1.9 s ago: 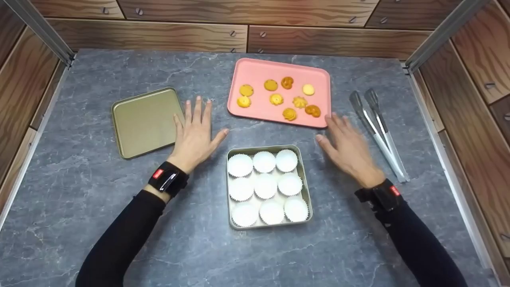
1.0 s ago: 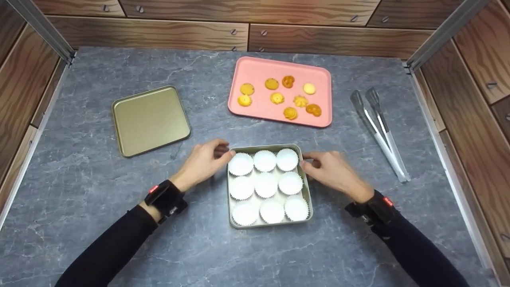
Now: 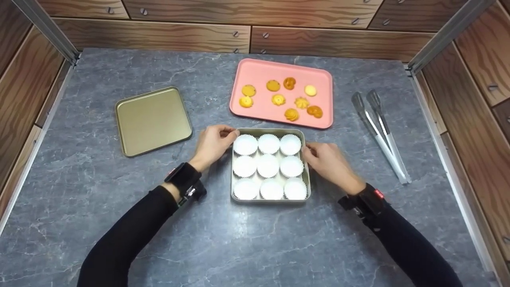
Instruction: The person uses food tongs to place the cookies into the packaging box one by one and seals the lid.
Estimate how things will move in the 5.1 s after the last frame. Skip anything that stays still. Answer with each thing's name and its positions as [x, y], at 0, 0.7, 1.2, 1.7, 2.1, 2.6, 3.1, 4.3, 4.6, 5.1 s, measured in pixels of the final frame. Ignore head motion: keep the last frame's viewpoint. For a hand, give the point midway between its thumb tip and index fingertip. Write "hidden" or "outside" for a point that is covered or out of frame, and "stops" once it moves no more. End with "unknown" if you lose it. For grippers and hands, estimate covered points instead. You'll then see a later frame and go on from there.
metal food tongs: [382, 136] [382, 136] [382, 136] [383, 136] [382, 136] [375, 128] [339, 133] [334, 127] [333, 129] [338, 127]
left hand: [246, 136] [243, 147] [243, 150] [243, 151] [243, 151] [244, 151] [244, 151] [248, 152] stops
right hand: [311, 157] [318, 147] [375, 128] [385, 134] [382, 143] [375, 130] [342, 139] [337, 136] stops

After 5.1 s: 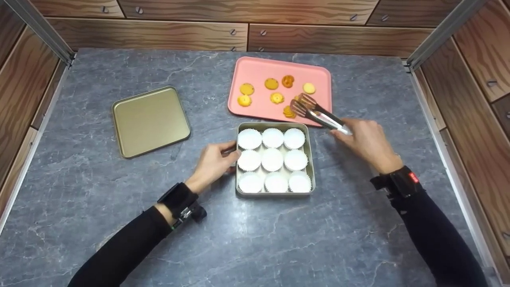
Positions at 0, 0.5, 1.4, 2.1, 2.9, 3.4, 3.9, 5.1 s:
metal food tongs: [337, 125] [333, 122] [332, 122] [315, 130] [301, 138] [300, 137] [341, 121] [357, 129]
golden swirl cookie: [290, 112] [292, 110] [293, 108] [269, 117] [250, 137] [248, 141] stops
right hand: [338, 132] [334, 128] [334, 127] [319, 137] [299, 145] [302, 142] [345, 128] [359, 133]

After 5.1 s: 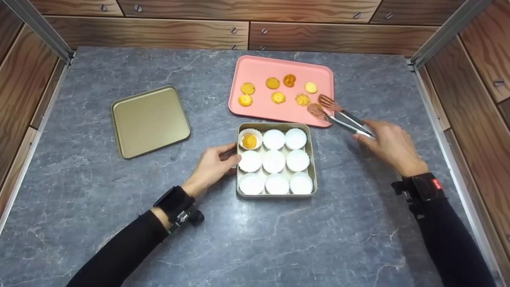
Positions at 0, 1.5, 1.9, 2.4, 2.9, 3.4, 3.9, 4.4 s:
metal food tongs: [359, 129] [357, 126] [354, 129] [347, 135] [334, 143] [328, 147] stops
brown pretzel-shaped cookie: [319, 110] [319, 102] [315, 102] [304, 105] [286, 122] [275, 136] [274, 138] [273, 141]
right hand: [362, 134] [361, 132] [359, 135] [352, 140] [338, 149] [330, 154] stops

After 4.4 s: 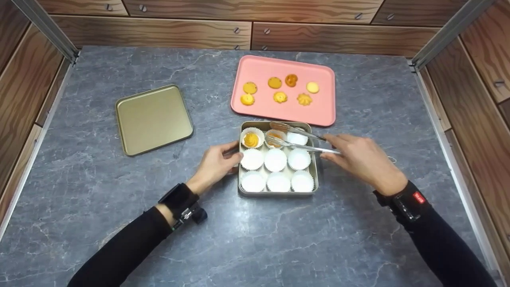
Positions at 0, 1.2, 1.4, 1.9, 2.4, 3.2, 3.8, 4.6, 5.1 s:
metal food tongs: [327, 145] [345, 118] [347, 119] [344, 120] [341, 119] [344, 120] [346, 120] [347, 125] [351, 133]
right hand: [328, 151] [350, 125] [350, 124] [347, 131] [344, 130] [345, 128] [347, 128] [350, 131] [354, 138]

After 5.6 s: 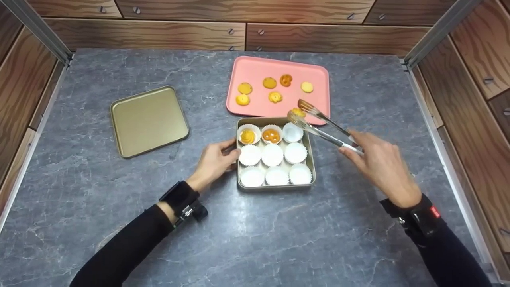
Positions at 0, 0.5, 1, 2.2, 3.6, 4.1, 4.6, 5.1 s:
metal food tongs: [347, 141] [345, 146] [345, 147] [344, 128] [320, 109] [317, 111] [318, 111] [323, 110]
golden flower-shaped cookie: [298, 113] [295, 124] [293, 130] [291, 136] stops
right hand: [347, 145] [348, 151] [346, 150] [349, 133] [326, 122] [324, 124] [325, 125] [329, 124]

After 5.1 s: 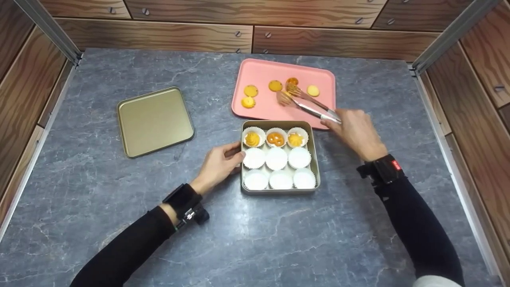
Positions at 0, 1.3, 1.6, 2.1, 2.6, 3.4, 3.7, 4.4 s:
metal food tongs: [328, 115] [331, 123] [331, 127] [332, 134] [330, 143] [316, 154] [314, 155] [309, 158]
yellow ridged round cookie: [287, 96] [285, 101] [284, 105] [280, 116] [274, 128] [259, 151] [255, 153] [253, 157]
right hand: [335, 129] [335, 133] [338, 140] [340, 145] [337, 153] [325, 164] [322, 165] [317, 164]

